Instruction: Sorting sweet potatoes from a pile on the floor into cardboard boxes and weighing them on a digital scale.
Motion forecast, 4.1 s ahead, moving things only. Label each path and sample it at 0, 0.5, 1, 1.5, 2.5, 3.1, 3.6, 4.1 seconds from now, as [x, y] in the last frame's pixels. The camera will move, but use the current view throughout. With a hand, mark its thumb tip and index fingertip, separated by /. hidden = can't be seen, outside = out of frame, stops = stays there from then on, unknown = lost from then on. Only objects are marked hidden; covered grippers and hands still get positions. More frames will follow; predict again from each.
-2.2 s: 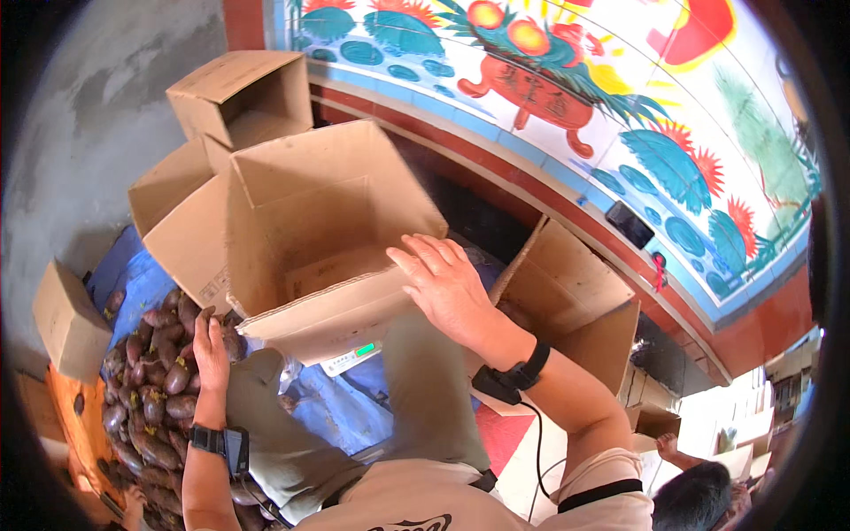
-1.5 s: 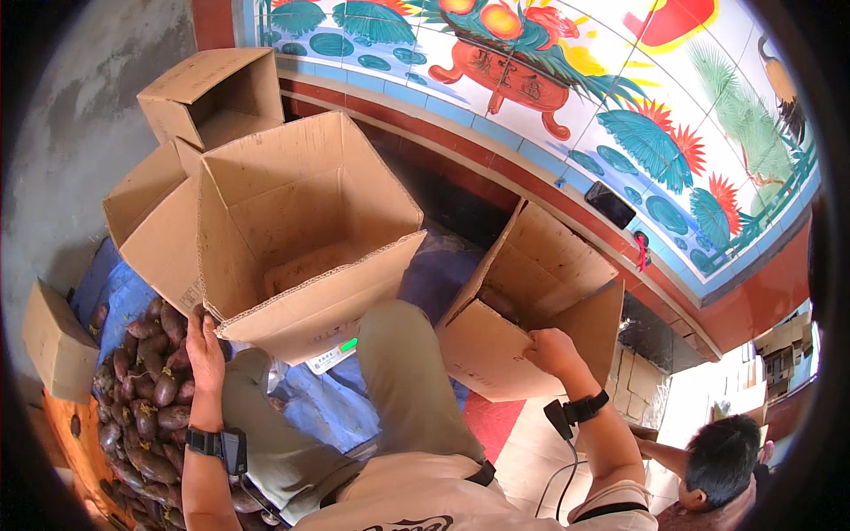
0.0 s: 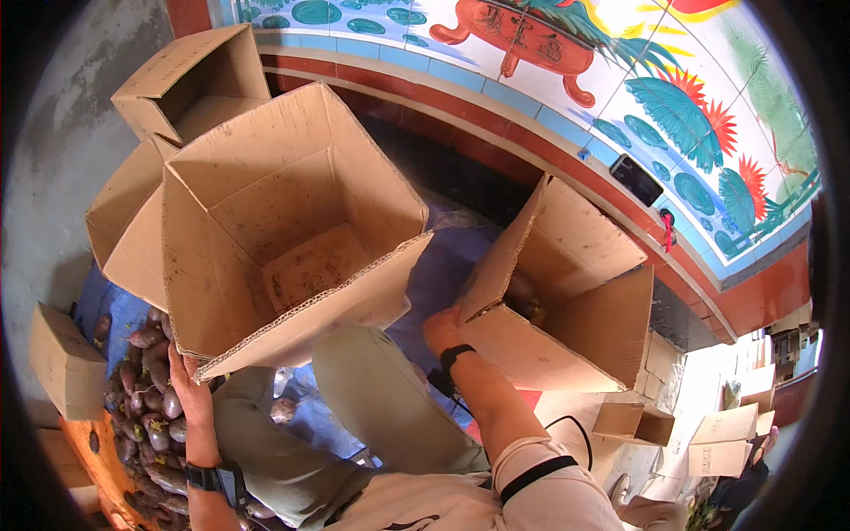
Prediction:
open cardboard box holding sweet potatoes: [560, 289] [562, 293] [589, 330] [602, 334] [614, 344] [632, 358] stops
left hand: [186, 349]/[183, 334] [184, 350]/[181, 335] [184, 346]/[184, 331] [184, 346]/[174, 333] [181, 349]/[173, 330] [191, 337]/[183, 320] [195, 323]/[222, 292] [194, 311]/[211, 281]
right hand: [435, 330]/[436, 324] [449, 340]/[449, 334] [524, 404]/[525, 397] [483, 346]/[483, 341] [538, 394]/[539, 383] [501, 257]/[501, 256] [435, 211]/[418, 212] [421, 203]/[403, 198]

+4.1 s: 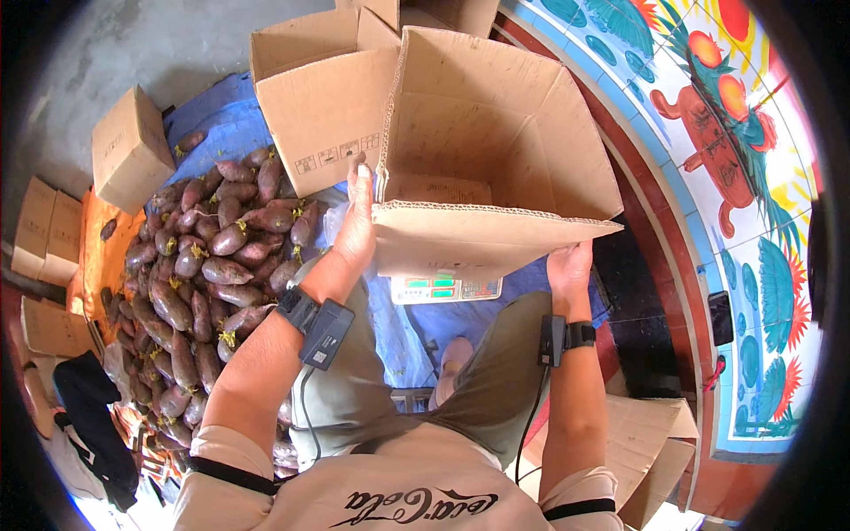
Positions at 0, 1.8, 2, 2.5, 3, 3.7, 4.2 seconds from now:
left hand: [355, 173]/[377, 160] [314, 177]/[333, 165] [307, 180]/[331, 168] [311, 180]/[325, 172] [319, 182]/[333, 171] [332, 181]/[360, 166] unknown
right hand: [586, 222]/[572, 208] [634, 228]/[609, 214] [635, 226]/[611, 211] [635, 224]/[611, 209] [630, 222]/[609, 208] [622, 217]/[600, 206] [616, 214]/[599, 199]

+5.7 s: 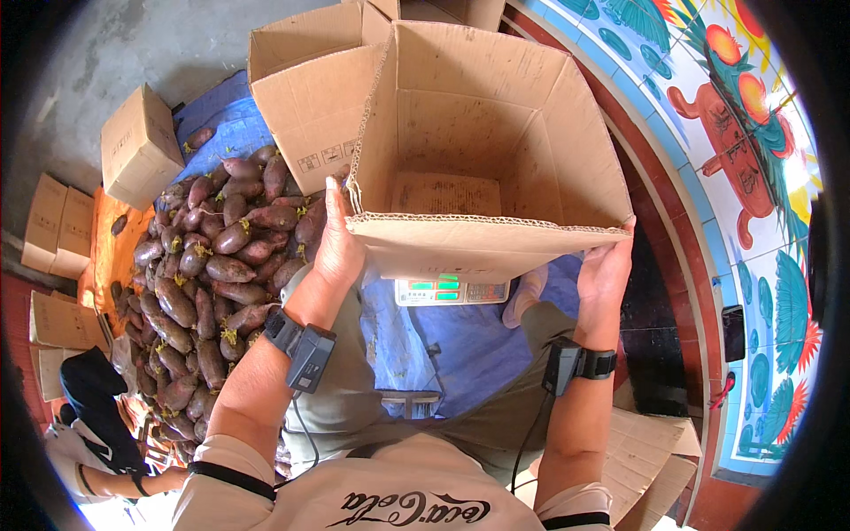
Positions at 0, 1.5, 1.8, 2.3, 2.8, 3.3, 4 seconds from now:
large empty open cardboard box: [478, 157] [489, 154] [494, 156] [494, 156] [497, 157] [505, 158] [523, 113]
left hand: [327, 182]/[369, 164] [343, 173]/[368, 159] [325, 174]/[338, 163] [320, 172]/[338, 162] [395, 119]/[373, 130] [395, 121]/[385, 130] outside
right hand: [634, 220]/[613, 202] [647, 218]/[627, 199] [656, 225]/[628, 204] [659, 226]/[629, 205] [648, 214]/[625, 195] [649, 217]/[626, 197] [678, 254]/[647, 222]

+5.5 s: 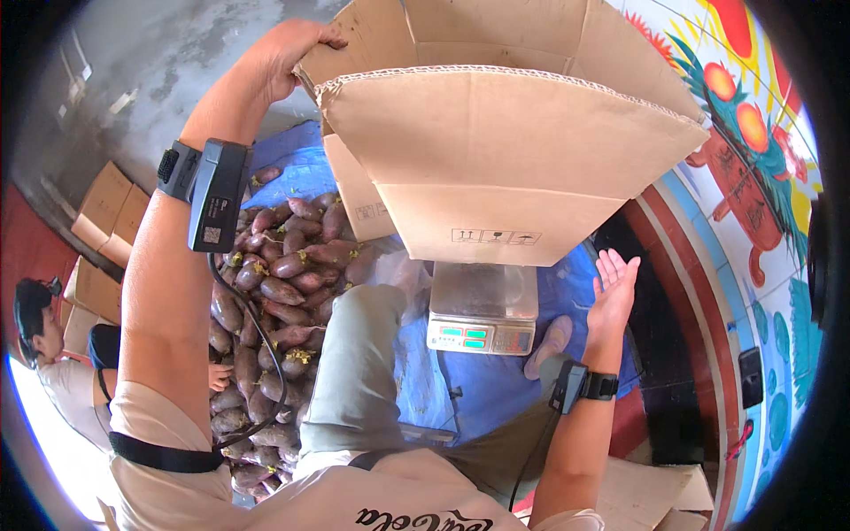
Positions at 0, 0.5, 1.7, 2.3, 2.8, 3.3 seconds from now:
large empty open cardboard box: [498, 119] [456, 117] [251, 188] [243, 203] [250, 205] [222, 209]
left hand: [345, 38]/[345, 48] [284, 43]/[288, 48] [71, 260]/[69, 231] [67, 279]/[63, 252] [81, 289]/[75, 259] [159, 401]/[157, 378]
right hand: [639, 258]/[610, 248] [571, 241]/[547, 244] [516, 259]/[504, 265] [538, 340]/[535, 343] [534, 331]/[523, 337] [531, 321]/[517, 338]

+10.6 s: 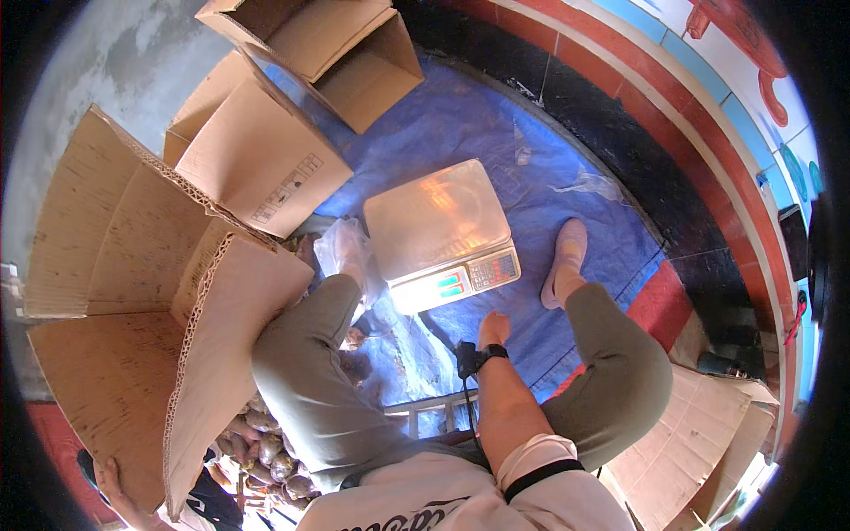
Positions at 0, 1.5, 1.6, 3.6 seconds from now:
left hand: [103, 458]/[98, 440] [118, 452]/[111, 437] stops
right hand: [494, 311]/[491, 320] [472, 309]/[475, 304] stops

